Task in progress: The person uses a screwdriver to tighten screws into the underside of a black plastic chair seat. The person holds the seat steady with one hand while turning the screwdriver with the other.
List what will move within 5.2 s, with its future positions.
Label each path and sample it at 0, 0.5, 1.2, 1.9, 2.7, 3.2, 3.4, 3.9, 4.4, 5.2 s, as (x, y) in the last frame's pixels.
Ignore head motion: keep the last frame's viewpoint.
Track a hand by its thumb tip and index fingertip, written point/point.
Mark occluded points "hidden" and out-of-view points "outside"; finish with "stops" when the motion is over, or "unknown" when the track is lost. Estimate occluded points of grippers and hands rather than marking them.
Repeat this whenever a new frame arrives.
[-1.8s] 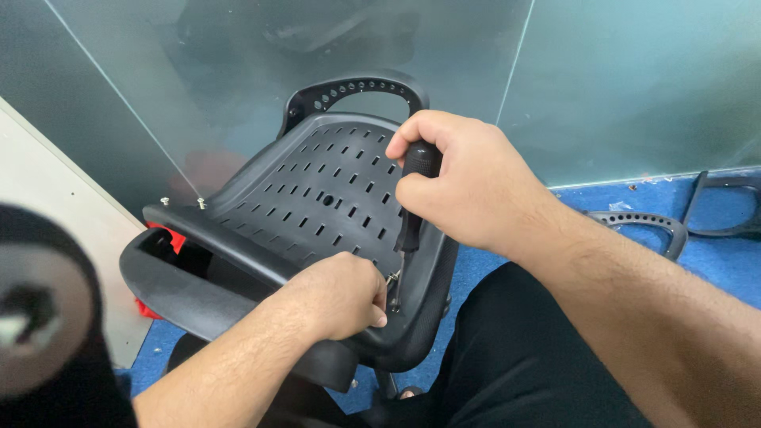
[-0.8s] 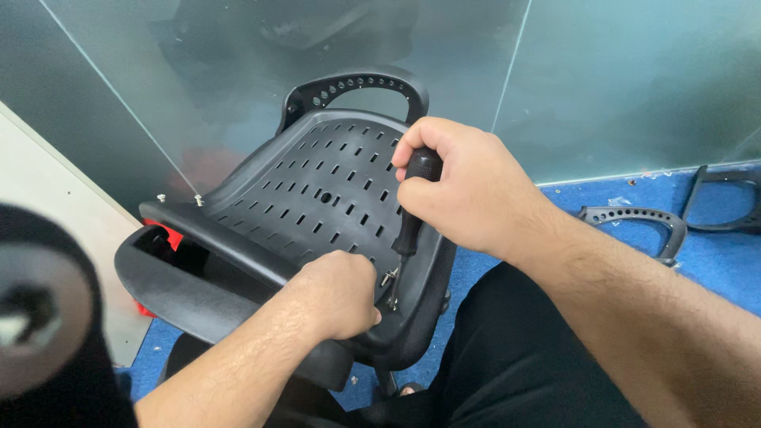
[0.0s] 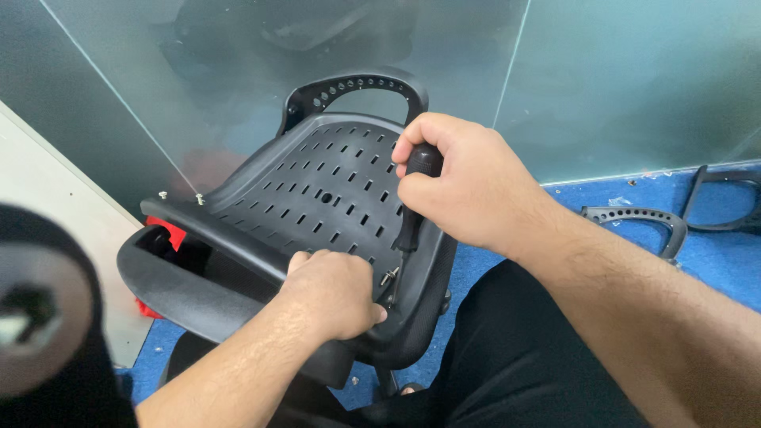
black-handled screwdriver: (411, 222) (401, 220) (397, 232) (391, 219) (396, 202) (396, 200) (396, 198) (402, 194) (406, 189) (400, 180)
black swivel chair with perforated panel: (327, 216) (327, 216) (327, 216) (320, 223) (320, 216) (333, 216) (334, 218) (343, 216) (346, 210) (358, 205)
small silver screw: (200, 199) (200, 199) (200, 199) (190, 209) (185, 229) (200, 237) (202, 243) (215, 238) (220, 236) (250, 250)
left hand: (376, 320)/(348, 309) (376, 316)/(351, 301) (363, 312)/(378, 302) (305, 335)/(288, 312) (389, 277)/(353, 297) (438, 267)/(403, 278) (444, 266)/(413, 275) (395, 333)/(375, 285) (431, 298)/(390, 269) (436, 293)/(399, 255)
right hand: (411, 185)/(405, 172) (411, 206)/(400, 182) (399, 228)/(398, 201) (392, 195)/(393, 168) (400, 185)/(402, 156) (399, 182)/(399, 152) (402, 181)/(399, 150) (410, 179)/(411, 148) (413, 172)/(418, 139) (410, 167)/(417, 134)

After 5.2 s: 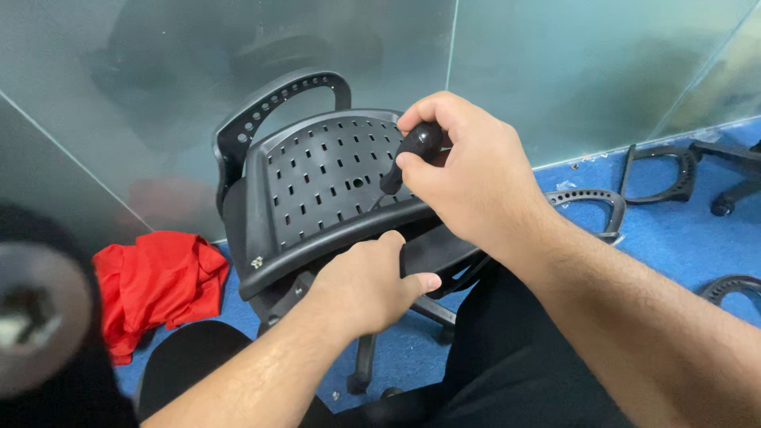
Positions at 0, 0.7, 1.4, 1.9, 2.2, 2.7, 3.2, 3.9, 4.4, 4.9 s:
black-handled screwdriver: (395, 176) (415, 168) (391, 187) (385, 194) (388, 192) (390, 199) (369, 212) (374, 203) stops
small silver screw: (259, 260) (325, 290) (368, 288) (368, 288) (368, 288) (379, 289) (387, 290) (396, 289) (392, 297) (394, 299)
left hand: (436, 284)/(392, 253) (452, 301)/(446, 241) (308, 299)/(324, 274) (341, 308)/(341, 285) (349, 299)/(349, 273) (376, 299)/(381, 279) (378, 306)/(377, 284) (391, 202)/(404, 205) (381, 202)/(394, 198) (374, 199)/(391, 202)
right hand: (404, 162)/(407, 129) (427, 121)/(422, 103) (402, 171)/(399, 123) (381, 168)/(379, 109) (389, 166)/(385, 107) (390, 173)/(379, 114) (346, 189)/(324, 141) (369, 180)/(329, 122) (366, 162)/(342, 120) (367, 164)/(354, 121)

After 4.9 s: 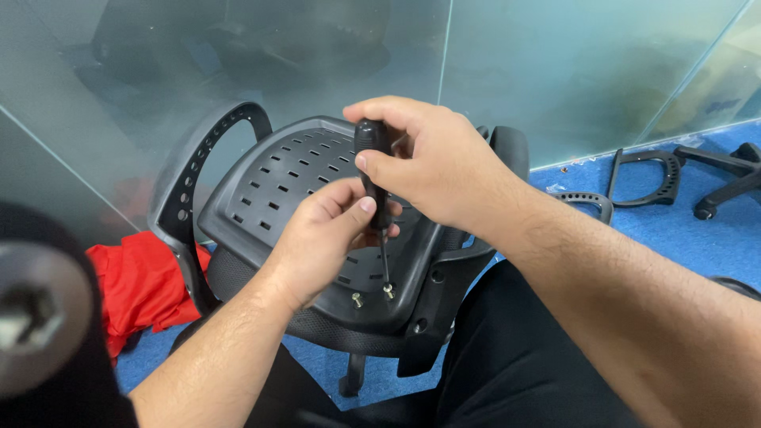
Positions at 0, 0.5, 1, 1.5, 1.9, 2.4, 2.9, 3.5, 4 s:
left hand: (373, 198)/(390, 201) (372, 199)/(386, 197) (371, 201)/(389, 203) (369, 202)/(391, 206) (376, 204)/(390, 202) (373, 213)/(374, 202) (376, 210)/(382, 203) stops
right hand: (366, 163)/(352, 120) (357, 165)/(343, 123) (358, 154)/(337, 118) (370, 159)/(337, 114) (368, 154)/(346, 121) (346, 170)/(340, 127) (347, 175)/(357, 135) (358, 168)/(346, 129) (356, 170)/(353, 135)

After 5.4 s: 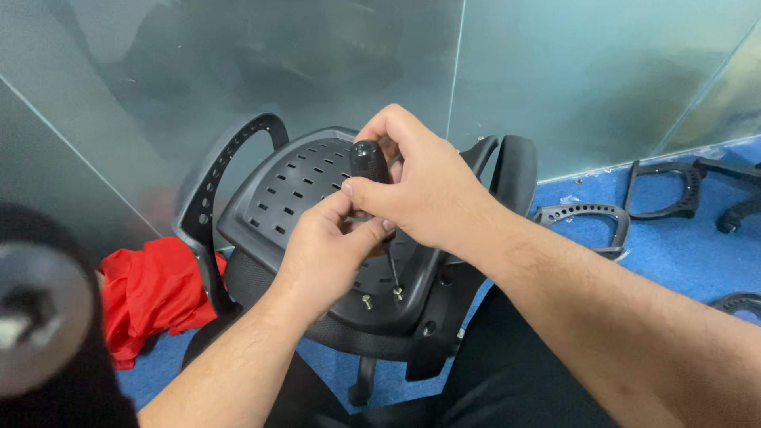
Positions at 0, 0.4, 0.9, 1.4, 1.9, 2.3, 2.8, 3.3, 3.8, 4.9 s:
left hand: (388, 221)/(387, 206) (386, 219)/(384, 206) (380, 218)/(381, 211) (385, 218)/(389, 206) (381, 216)/(392, 211) (379, 217)/(383, 215) (378, 219)/(393, 213) (375, 220)/(395, 220) (385, 222)/(400, 215) (386, 223)/(389, 216)
right hand: (353, 185)/(361, 150) (362, 181)/(338, 140) (358, 179)/(340, 130) (354, 174)/(348, 138) (363, 171)/(345, 131) (361, 170)/(340, 136) (364, 177)/(337, 140) (368, 176)/(340, 130) (367, 180)/(341, 136) (375, 181)/(341, 140)

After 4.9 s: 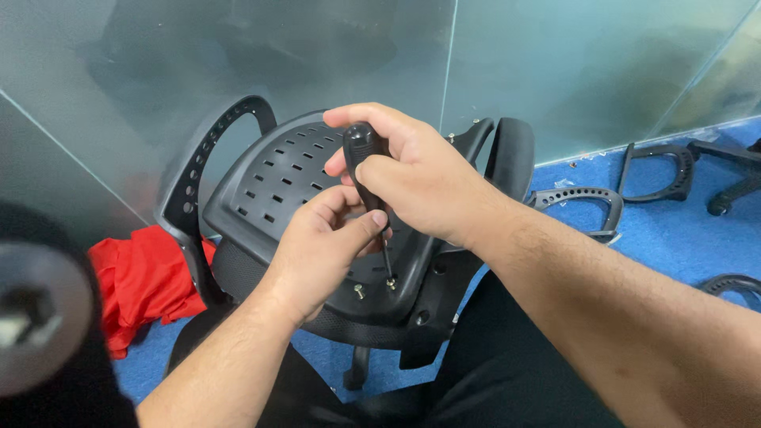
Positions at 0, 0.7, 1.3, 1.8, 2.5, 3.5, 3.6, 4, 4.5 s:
right hand: (368, 170)/(333, 127) (346, 179)/(344, 130) (362, 169)/(331, 121) (364, 165)/(332, 124) (356, 175)/(349, 130) (352, 176)/(341, 125) (360, 165)/(331, 115) (346, 179)/(333, 134) (351, 175)/(340, 129)

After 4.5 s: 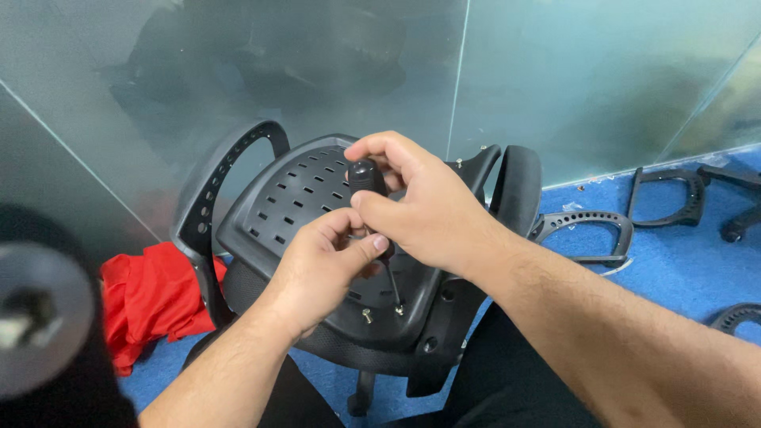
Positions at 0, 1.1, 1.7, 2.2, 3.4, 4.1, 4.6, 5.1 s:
left hand: (385, 238)/(388, 235) (371, 233)/(385, 229) (378, 238)/(393, 237) (378, 236)/(387, 242) (386, 243)/(392, 240) stops
right hand: (357, 200)/(348, 155) (363, 203)/(343, 162) (364, 199)/(339, 153) (362, 195)/(345, 157) (352, 208)/(356, 170) (368, 195)/(344, 156) (377, 195)/(349, 167) (375, 192)/(344, 149)

